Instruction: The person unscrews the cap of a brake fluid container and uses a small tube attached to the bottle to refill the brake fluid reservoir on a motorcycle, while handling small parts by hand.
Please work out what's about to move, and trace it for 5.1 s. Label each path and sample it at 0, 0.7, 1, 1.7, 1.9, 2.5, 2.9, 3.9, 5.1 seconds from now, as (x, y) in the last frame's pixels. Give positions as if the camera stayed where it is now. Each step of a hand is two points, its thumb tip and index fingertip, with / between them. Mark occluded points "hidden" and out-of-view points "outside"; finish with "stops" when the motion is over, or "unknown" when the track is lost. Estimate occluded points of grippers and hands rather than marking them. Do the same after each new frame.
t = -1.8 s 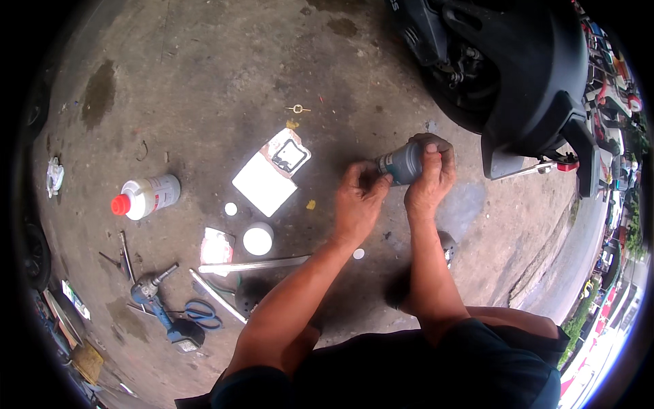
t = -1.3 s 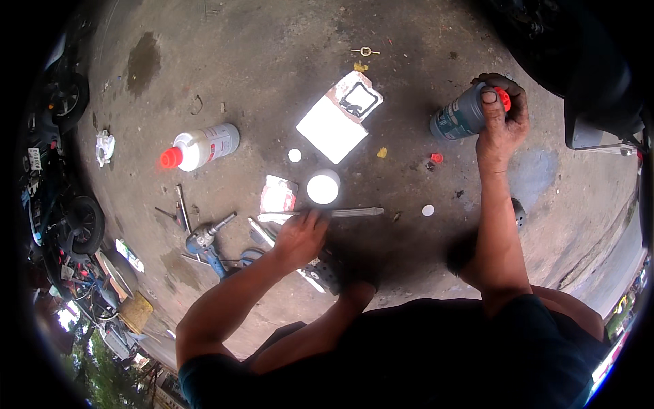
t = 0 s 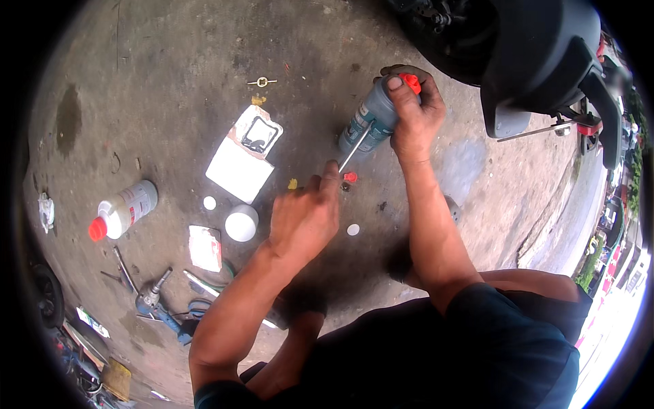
grey squeeze bottle with teal label and red nozzle: (376, 113) (376, 116) (378, 117) (379, 118) (377, 120) (376, 120) (375, 122) (375, 128) (364, 130)
long flat metal bar: (332, 179) (304, 216) (295, 212) stops
left hand: (328, 194)/(330, 165) (337, 201)/(333, 177) (375, 170)/(371, 148) (360, 160)/(361, 145) (358, 155)/(361, 150) (348, 143)/(356, 146) (356, 143)/(360, 148) (345, 144)/(354, 145) (346, 157)/(348, 162)
right hand: (390, 79)/(393, 74) (394, 72)/(397, 70) (400, 78)/(403, 75) (406, 84)/(407, 78) (397, 88)/(401, 81) (389, 93)/(397, 85) (386, 96)/(395, 85) (381, 105)/(394, 95) (360, 118)/(383, 101)

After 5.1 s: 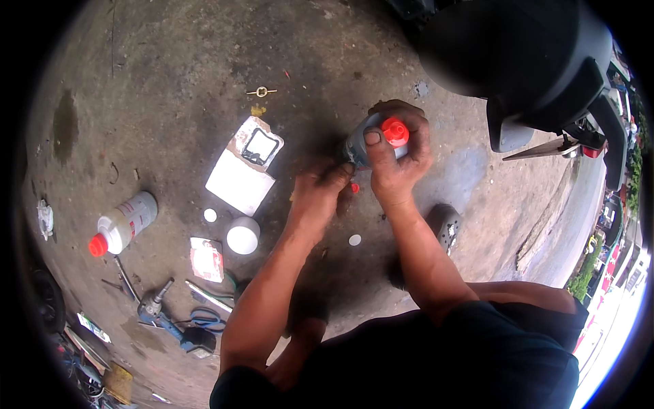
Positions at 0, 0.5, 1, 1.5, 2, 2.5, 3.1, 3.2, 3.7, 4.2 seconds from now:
grey squeeze bottle with teal label and red nozzle: (368, 140) (377, 140) (374, 160) (379, 161) (385, 163) stops
short clear plastic tube: hidden (354, 214) (311, 146) (343, 131) (273, 163) (230, 149) (244, 159) (253, 157) (280, 153) (257, 153)
torn teal label scrap: hidden (348, 224) (312, 160) (298, 176) (280, 198) (280, 212) (285, 196) (286, 194) (288, 189) (290, 183)
left hand: (349, 166)/(350, 171) (345, 226)/(341, 228) (315, 166)/(312, 164) (346, 164)/(338, 148) (281, 171)/(282, 152) (200, 129)/(211, 126) (221, 131)/(238, 138) (235, 127)/(245, 131) (290, 158)/(282, 146) (259, 163)/(257, 149)
right hand: (365, 129)/(388, 112) (379, 127)/(404, 112) (371, 201)/(393, 131) (352, 162)/(366, 127) (282, 194)/(282, 176) (277, 204)/(276, 193) (276, 212)/(289, 212) (283, 206)/(290, 205) (307, 195)/(288, 192) (325, 179)/(300, 180)

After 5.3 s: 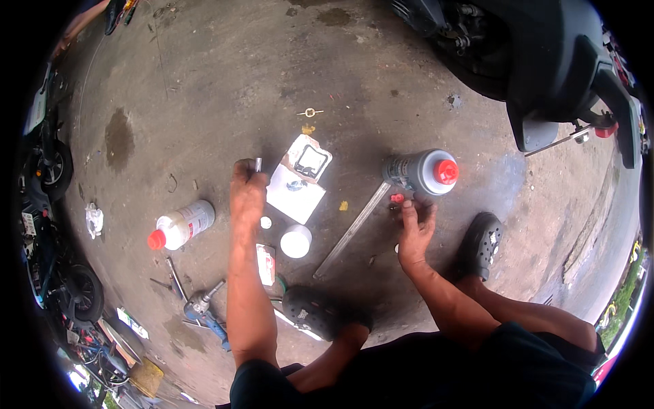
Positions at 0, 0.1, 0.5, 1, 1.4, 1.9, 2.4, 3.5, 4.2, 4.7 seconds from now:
grey squeeze bottle with teal label and red nozzle: (422, 172) (422, 172) (406, 171) (373, 174) (370, 174) (368, 176) (369, 173) (365, 174) (364, 173) (370, 174)
short clear plastic tube: (259, 166) (273, 151) (369, 180) (337, 184) (328, 184) (325, 187) hidden (320, 186) (308, 185) (314, 181)
left hand: (265, 175)/(259, 166) (273, 162)/(272, 150) (383, 188)/(381, 172) (329, 187)/(332, 179) (320, 186)/(321, 179) (319, 192)/(324, 177) (324, 186)/(333, 170) (318, 192)/(316, 188) (319, 187)/(316, 178) (319, 189)/(326, 178)
right hand: (406, 201)/(416, 192) (404, 206)/(442, 180) (376, 191)/(414, 144) (351, 195)/(371, 149) (340, 195)/(351, 146) (338, 198)/(343, 152) (339, 195)/(344, 147) (335, 201)/(339, 151) (336, 196)/(339, 147) (338, 199)/(345, 149)

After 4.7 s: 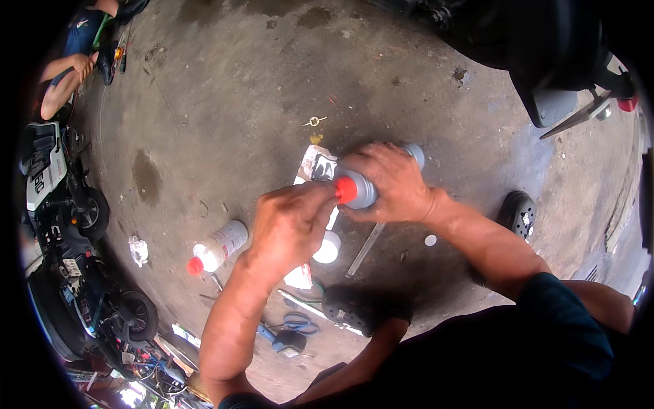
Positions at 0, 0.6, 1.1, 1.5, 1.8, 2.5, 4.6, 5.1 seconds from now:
grey squeeze bottle with teal label and red nozzle: (375, 178) (369, 174) (461, 161) (465, 137) (467, 139) (449, 164) hidden hidden
short clear plastic tube: (314, 199) (319, 194) (459, 85) (463, 61) (466, 66) hidden (459, 57) hidden
left hand: (323, 204)/(327, 194) (342, 189)/(339, 177) (454, 84)/(460, 81) (458, 58)/(465, 61) (462, 55)/(467, 60) (433, 117)/(436, 109) (457, 63)/(457, 59) (468, 64)/(469, 60)
right hand: (348, 207)/(343, 160) (354, 195)/(357, 147) (447, 147)/(464, 107) (465, 106)/(460, 88) (472, 100)/(464, 89) (438, 114)/(444, 103) unknown

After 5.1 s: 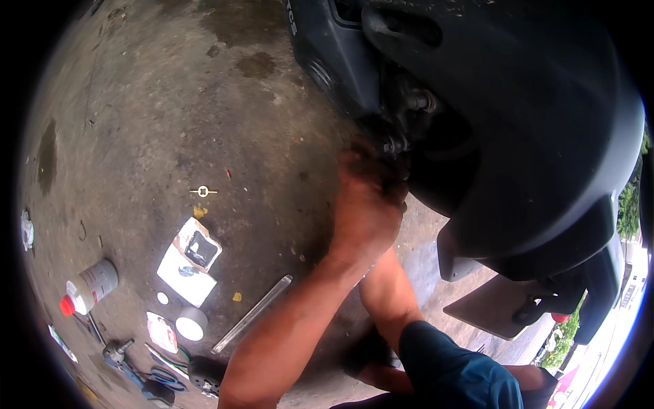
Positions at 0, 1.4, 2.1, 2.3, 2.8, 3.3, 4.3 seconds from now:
left hand: (398, 182)/(401, 177) (402, 183)/(411, 170) (401, 170)/(403, 167) (405, 170)/(410, 162) (401, 180)/(408, 166) (393, 182)/(400, 170) (408, 173)/(403, 174)

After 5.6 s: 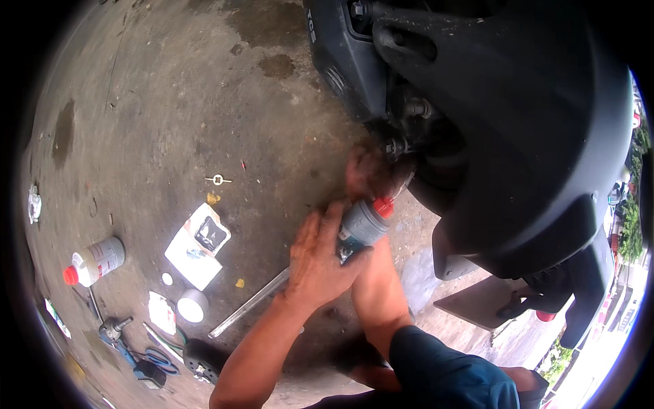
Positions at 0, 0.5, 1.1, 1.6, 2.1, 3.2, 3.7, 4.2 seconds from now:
grey squeeze bottle with teal label and red nozzle: (357, 231) (366, 246) (358, 263) (362, 266) (357, 265) (371, 270) (376, 267) (376, 267)
left hand: (366, 247)/(343, 200) (368, 291)/(337, 240) (352, 303)/(315, 287) (352, 307)/(329, 296) (348, 303)/(313, 289) (349, 309)/(339, 307) (353, 311)/(348, 309) (356, 312)/(345, 310)

